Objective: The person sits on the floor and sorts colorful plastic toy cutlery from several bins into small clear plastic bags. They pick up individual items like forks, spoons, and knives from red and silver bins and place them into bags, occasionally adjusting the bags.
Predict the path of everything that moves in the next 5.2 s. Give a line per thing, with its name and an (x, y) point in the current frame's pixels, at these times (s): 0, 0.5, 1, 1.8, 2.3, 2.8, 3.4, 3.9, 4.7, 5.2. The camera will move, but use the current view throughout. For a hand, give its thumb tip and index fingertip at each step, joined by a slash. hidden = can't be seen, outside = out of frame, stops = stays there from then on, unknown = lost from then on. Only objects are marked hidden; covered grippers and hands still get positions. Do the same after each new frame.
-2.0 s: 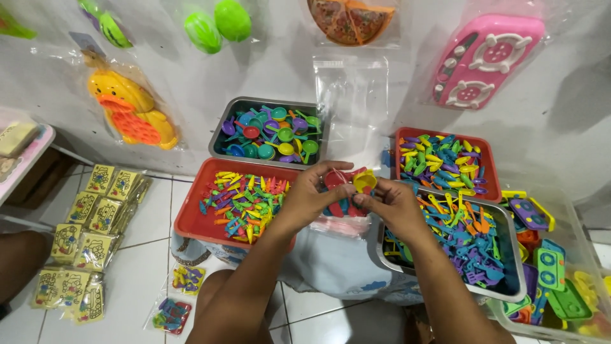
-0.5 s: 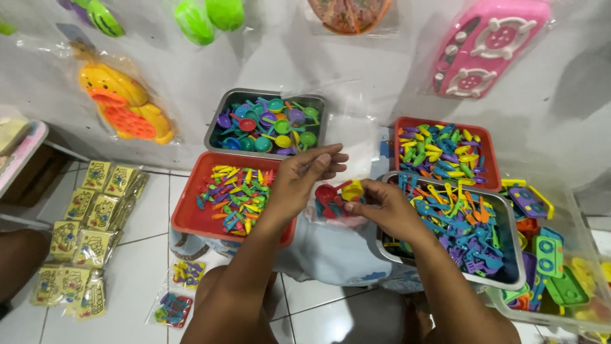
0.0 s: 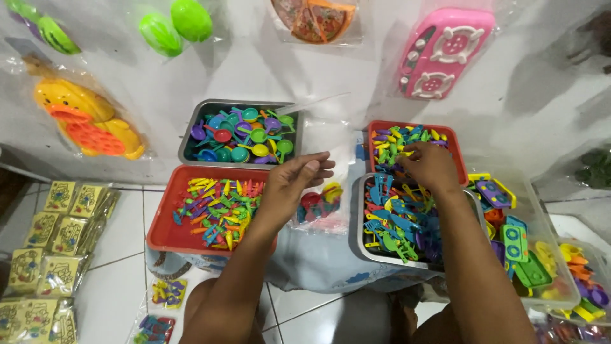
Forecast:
clear plastic bag of toy kitchenware: (320, 182) (323, 180) (333, 181) (350, 191) (338, 191) (328, 191) (331, 181) (341, 175) (355, 189) (354, 188)
pair of green toy vegetables: hidden hidden (395, 169) (382, 165) (359, 169) (349, 157) (348, 155) (355, 157) (356, 181) (358, 178)
left hand: (317, 163)/(329, 153) (326, 162)/(338, 155) (338, 170)/(347, 163) (349, 201)/(357, 200) (334, 194)/(347, 189) (324, 176)/(341, 165) (325, 171)/(338, 160) (330, 162)/(344, 152) (352, 195)/(350, 167) (355, 189)/(357, 177)
right hand: (402, 158)/(406, 151) (402, 156)/(402, 148) (409, 174)/(413, 155) (386, 163)/(375, 154) (368, 169)/(355, 164) (354, 150)/(342, 144) (361, 150)/(351, 118) (362, 170)/(378, 135) (367, 191)/(369, 172) (371, 180)/(369, 170)

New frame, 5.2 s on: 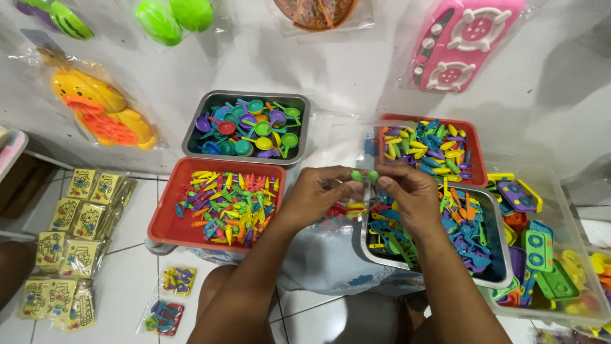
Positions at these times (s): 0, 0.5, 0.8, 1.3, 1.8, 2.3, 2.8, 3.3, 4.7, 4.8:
clear plastic bag of toy kitchenware: (359, 185) (368, 188) (367, 190) (366, 191) (364, 194) (362, 193) (368, 195) (367, 195) (358, 202) (357, 201)
pair of green toy vegetables: (364, 176) (371, 180) (372, 185) (372, 188) (370, 191) (369, 187) (374, 183) (374, 186) (365, 196) (365, 198)
left hand: (360, 188)/(363, 174) (363, 196)/(366, 178) (356, 188)/(367, 175) (363, 185)/(368, 175) (362, 182)/(367, 174) (363, 182)/(365, 172) (363, 216)/(368, 190) (359, 217)/(362, 192) (357, 214)/(365, 190) (355, 202)/(363, 189)
right hand: (379, 178)/(376, 168) (376, 180)/(378, 163) (378, 183)/(381, 176) (378, 181)/(377, 178) (382, 179)/(384, 176) (379, 186)/(383, 176) (385, 180)/(391, 171) (392, 178)/(394, 174) (376, 192)/(374, 186) (376, 194)/(372, 187)

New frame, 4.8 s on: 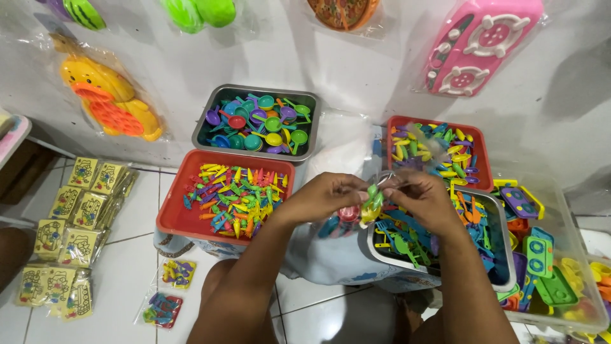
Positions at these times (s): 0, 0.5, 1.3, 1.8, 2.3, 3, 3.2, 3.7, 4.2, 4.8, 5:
clear plastic bag of toy kitchenware: (366, 199) (367, 198) (368, 191) (368, 186) (361, 180) (352, 176) (287, 164) (115, 165) (137, 157) (202, 150) (166, 134)
pair of green toy vegetables: (374, 196) (373, 204) (369, 204) (369, 191) (369, 189) (356, 191) (296, 168) (127, 166) (149, 157) (219, 155) (172, 131)
small red toy piece: hidden hidden hidden hidden hidden hidden hidden hidden (257, 195) (276, 172) hidden
left hand: (365, 200)/(373, 187) (368, 192)/(375, 182) (365, 194)/(369, 171) (362, 178)/(364, 167) (357, 197)/(359, 165) (339, 209)/(341, 175) (282, 175)/(288, 160) (123, 168)/(115, 154) (142, 160)/(139, 147) (207, 155)/(211, 144) (168, 137)/(171, 132)
right hand: (384, 193)/(382, 186) (374, 195)/(373, 184) (369, 191)/(369, 176) (375, 186)/(376, 166) (369, 188)/(369, 175) (363, 192)/(369, 179) (335, 161)/(334, 135) (242, 216)/(249, 201) (257, 199)/(254, 196) (282, 175)/(280, 171) (281, 178)/(280, 173)

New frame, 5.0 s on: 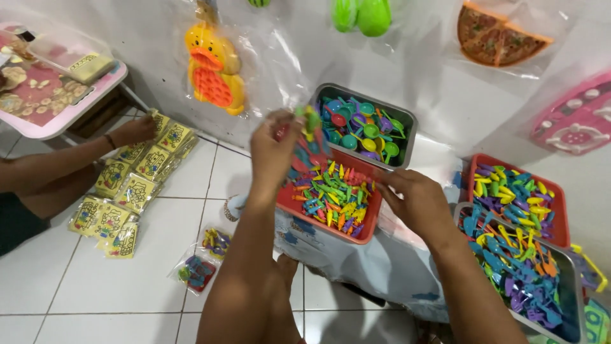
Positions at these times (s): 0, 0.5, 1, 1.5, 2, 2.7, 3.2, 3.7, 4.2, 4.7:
clear plastic bag of toy kitchenware: (301, 119) (299, 118) (361, 151) (381, 132) (429, 169) (471, 203) (485, 223) (503, 218) (512, 227) (499, 234)
pair of green toy vegetables: (306, 118) (314, 125) (379, 160) (396, 138) (434, 182) (473, 214) (466, 229) (476, 227) (475, 237) (474, 248)
pair of small yellow toy carrots: hidden hidden (399, 195) (428, 267) (420, 261) (503, 213) (538, 222) (576, 223) (564, 235) (518, 227)
left hand: (305, 123)/(302, 119) (312, 126)/(307, 122) (376, 165)/(370, 154) (395, 142)/(383, 137) (434, 184)/(429, 171) (468, 219)/(468, 205) (466, 239)/(466, 223) (483, 209)/(487, 203) (489, 232)/(501, 224) (493, 233)/(502, 221)
right hand: (382, 185)/(382, 180) (356, 212)/(352, 203) (413, 200)/(411, 189) (432, 239)/(430, 226) (417, 266)/(425, 261) (512, 212)/(521, 201) (532, 225)/(547, 214) (559, 227)/(584, 218) (558, 241)/(571, 225) (516, 231)/(518, 217)

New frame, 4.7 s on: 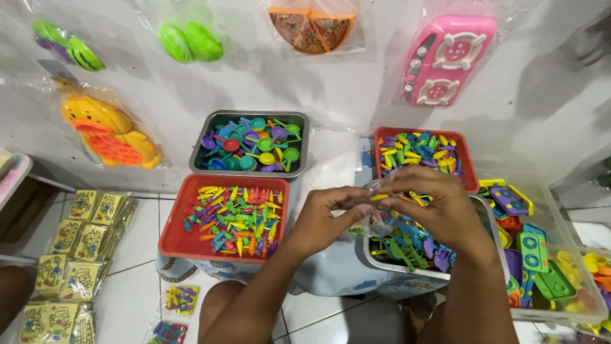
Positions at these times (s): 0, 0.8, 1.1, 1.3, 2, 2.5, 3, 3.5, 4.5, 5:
clear plastic bag of toy kitchenware: (372, 208) (355, 204) (354, 205) (352, 205) (332, 198) (340, 193) (341, 184) stops
pair of green toy vegetables: (355, 229) (352, 226) (351, 226) (350, 225) (332, 213) (350, 195) (351, 186) (356, 187) (348, 188) (353, 187)
pair of small yellow toy carrots: (379, 198) (373, 187) (371, 183) (366, 185) (343, 193) (329, 198) (325, 194) (332, 197) (325, 197) (329, 188)
left hand: (370, 209)/(375, 194) (353, 188)/(356, 181) (355, 189)/(355, 176) (354, 189)/(354, 174) (341, 190)/(335, 155) (343, 211)/(342, 191) (350, 203)/(342, 185) (357, 203)/(346, 186) (353, 204)/(344, 187) (350, 195)/(345, 178)
right hand: (384, 201)/(378, 188) (390, 189)/(387, 184) (393, 180)/(392, 176) (374, 194)/(381, 179) (339, 201)/(340, 192) (351, 195)/(350, 182) (348, 195)/(352, 183) (357, 190)/(366, 185) (349, 191)/(347, 176) (348, 189)/(352, 176)

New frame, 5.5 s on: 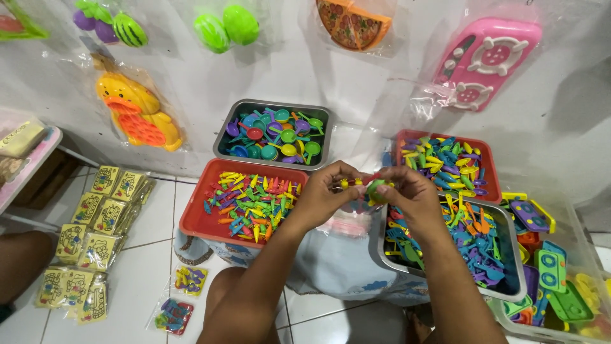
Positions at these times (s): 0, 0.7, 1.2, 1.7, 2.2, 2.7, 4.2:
clear plastic bag of toy kitchenware: (370, 182) (366, 189) (362, 184) (362, 186) (363, 186) (367, 176) (347, 191)
pair of green toy vegetables: (375, 190) (367, 199) (367, 196) (366, 197) (367, 196) (372, 198) (354, 197)
pair of small yellow toy carrots: (350, 183) (348, 190) (346, 195) (348, 193) (348, 190) (352, 194) (335, 192)
left hand: (362, 193)/(361, 177) (362, 195)/(364, 182) (357, 180)/(360, 172) (352, 180)/(353, 170) (347, 178)/(350, 168) (349, 178)/(351, 167) (337, 168)/(335, 163)
right hand: (373, 189)/(377, 177) (371, 193)/(374, 180) (384, 182)/(384, 175) (386, 185)/(394, 181) (395, 183)/(391, 177) (397, 178)/(396, 173) (350, 221)/(364, 169)

